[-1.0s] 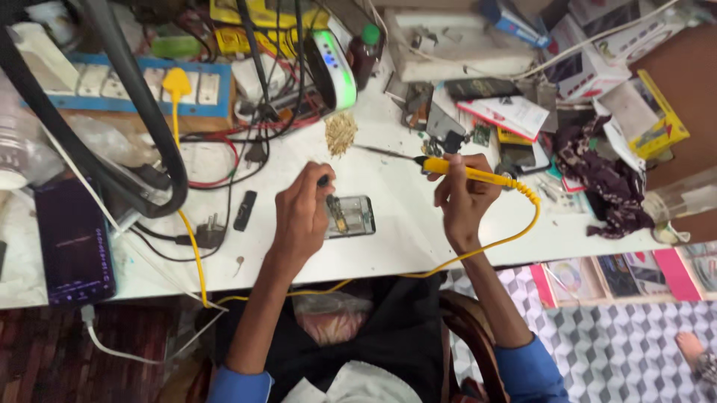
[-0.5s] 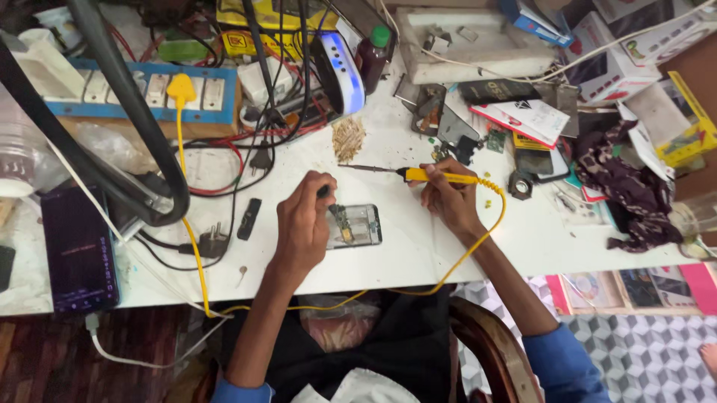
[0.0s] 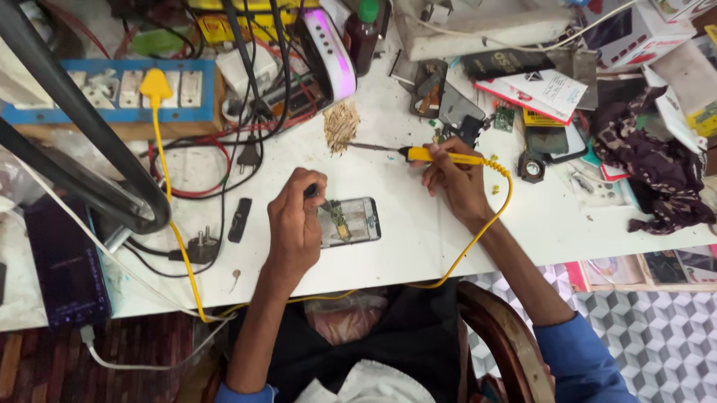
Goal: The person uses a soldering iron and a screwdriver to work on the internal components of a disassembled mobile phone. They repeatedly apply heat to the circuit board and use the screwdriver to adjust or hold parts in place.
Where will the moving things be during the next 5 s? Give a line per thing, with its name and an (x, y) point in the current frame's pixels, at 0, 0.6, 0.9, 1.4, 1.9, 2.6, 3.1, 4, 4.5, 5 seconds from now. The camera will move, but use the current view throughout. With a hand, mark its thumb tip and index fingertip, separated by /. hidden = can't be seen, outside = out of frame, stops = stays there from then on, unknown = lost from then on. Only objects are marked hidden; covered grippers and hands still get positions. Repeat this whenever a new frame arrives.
yellow soldering iron: (423, 154) (477, 153) (464, 220) (431, 234) (427, 231) (413, 216) (387, 190) (423, 148) (422, 150) (451, 156)
right hand: (436, 146)/(433, 158) (482, 162)/(483, 148) (497, 214)/(478, 212) (453, 231)/(442, 226) (443, 225)/(437, 225) (415, 198)/(417, 209) (375, 176)/(382, 187) (429, 141)/(428, 145) (429, 144)/(429, 155) (450, 167)/(454, 156)

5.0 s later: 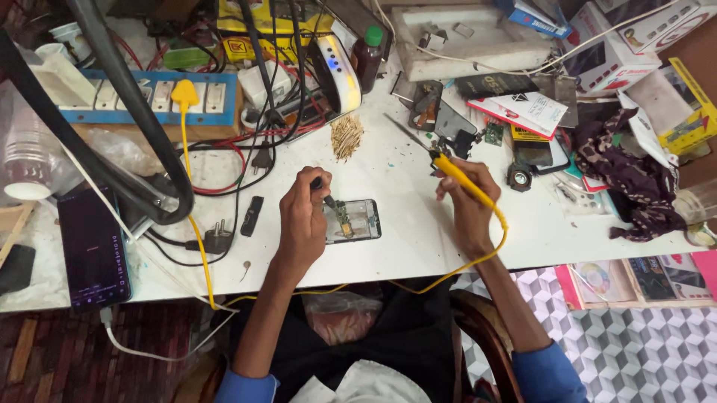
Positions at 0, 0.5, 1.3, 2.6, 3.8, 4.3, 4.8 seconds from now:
yellow soldering iron: (446, 166) (459, 189) (438, 203) (414, 225) (400, 216) (439, 177) (426, 156)
right hand: (445, 176)/(449, 166) (489, 185)/(470, 180) (455, 194)/(444, 197) (423, 216)/(424, 221) (381, 210)/(387, 210) (448, 173)/(446, 178) (425, 153)/(424, 154)

